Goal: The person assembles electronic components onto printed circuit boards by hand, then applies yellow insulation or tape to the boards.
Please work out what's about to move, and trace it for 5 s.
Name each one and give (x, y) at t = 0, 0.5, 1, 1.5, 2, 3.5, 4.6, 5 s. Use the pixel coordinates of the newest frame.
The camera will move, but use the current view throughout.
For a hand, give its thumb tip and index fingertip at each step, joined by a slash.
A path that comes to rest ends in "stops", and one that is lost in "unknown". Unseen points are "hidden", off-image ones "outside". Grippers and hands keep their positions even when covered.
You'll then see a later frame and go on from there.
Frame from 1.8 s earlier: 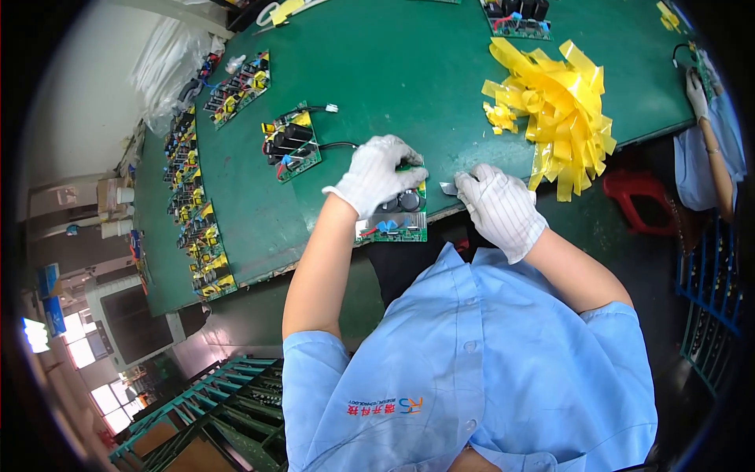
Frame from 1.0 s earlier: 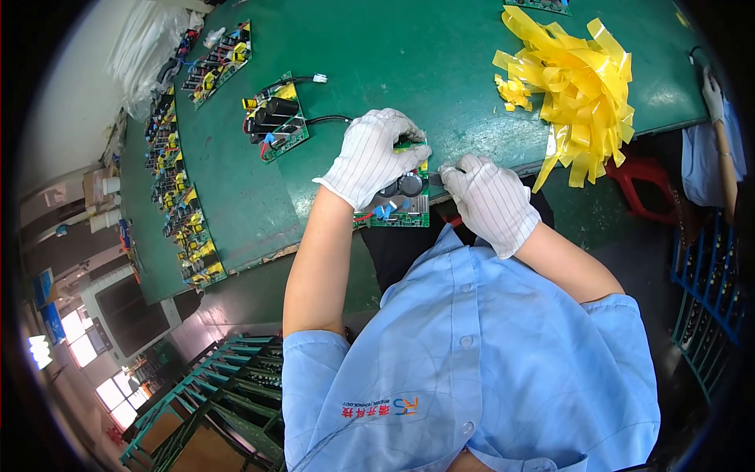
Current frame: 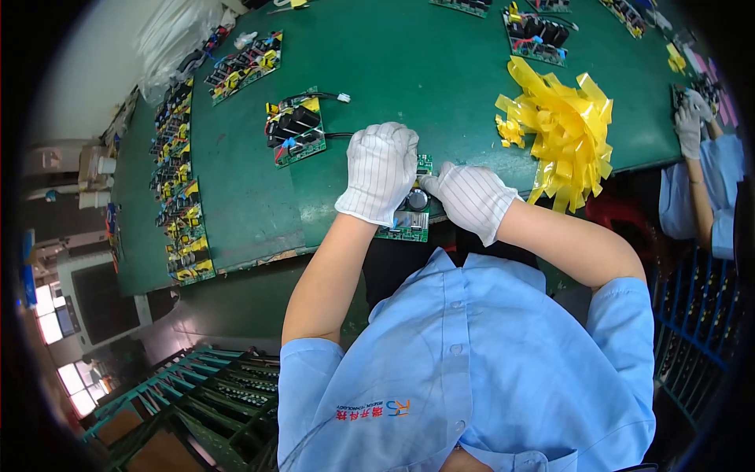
green circuit board with black cable: (407, 203) (409, 201) (399, 195) (399, 197) (398, 196) (589, 38) (588, 53) (588, 53)
green circuit board with black cable: (295, 129) (295, 129) (295, 129) (295, 129) (295, 129) (295, 129) (317, 139) (397, 195)
small utility knife: (423, 181) hidden hidden hidden hidden (592, 241) (530, 239) (486, 239)
strip of yellow tape: (415, 181) (408, 178) (401, 176) (393, 178) (473, 121) hidden hidden hidden
left hand: (412, 143)/(412, 136) (403, 128)/(395, 93) (353, 157)/(345, 133) (369, 165)/(357, 140) (366, 168)/(346, 144) (575, 47)/(596, 35) (307, 136)/(318, 120) (394, 199)/(408, 181)
right hand: (445, 194)/(427, 179) (436, 191)/(439, 186) (460, 190)/(417, 163) (429, 191)/(423, 184) (536, 167)/(499, 142) (589, 251)/(594, 233) (530, 246)/(531, 227) (489, 248)/(492, 223)

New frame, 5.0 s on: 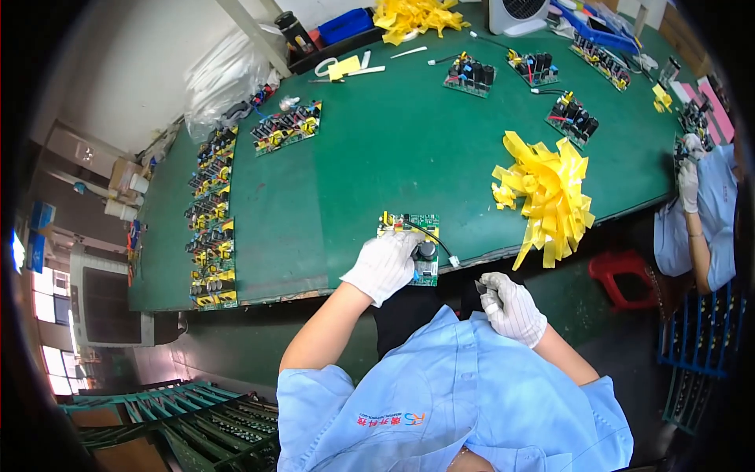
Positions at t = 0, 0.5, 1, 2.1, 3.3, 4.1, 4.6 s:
green circuit board with black cable: (409, 249) (417, 254) (405, 246) (416, 238) (416, 234) (415, 236) (409, 237)
small utility knife: (481, 289) (473, 293) (468, 273) (440, 239) (435, 237) (430, 238) (429, 231)
left hand: (407, 255)/(419, 241) (423, 224)/(425, 219) (382, 208)/(385, 208) (401, 235)/(403, 204) (404, 236)/(406, 203) (403, 235)/(405, 202) (403, 224)/(400, 197)
right hand: (484, 297)/(487, 275) (477, 302)/(475, 282) (472, 280)/(470, 266) (450, 254)/(446, 245) (452, 252)/(439, 231) (447, 247)/(432, 235) (444, 241)/(432, 233)

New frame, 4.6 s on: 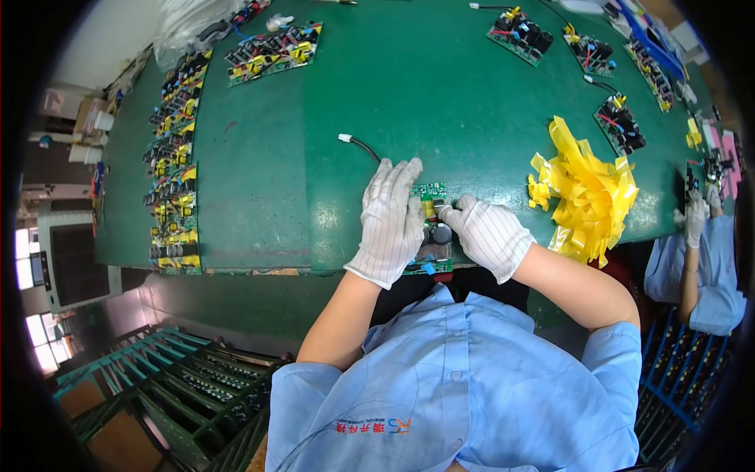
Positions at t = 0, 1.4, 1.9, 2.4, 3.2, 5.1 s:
green circuit board with black cable: (427, 229) (420, 230) (423, 237) (420, 237) (413, 230) (663, 207)
small utility knife: (440, 209) hidden hidden hidden hidden (566, 308)
strip of yellow tape: (429, 209) (412, 210) (419, 215) (460, 198) hidden hidden
left hand: (413, 200)/(415, 165) (401, 211)/(394, 177) (411, 217)/(399, 178) (406, 225)/(383, 178) (406, 249)/(407, 219) (658, 197)/(660, 180)
right hand: (458, 227)/(443, 212) (447, 219)/(432, 211) (454, 231)/(447, 222) (519, 229)/(487, 207) (615, 223)/(618, 191) (563, 313)/(572, 297)

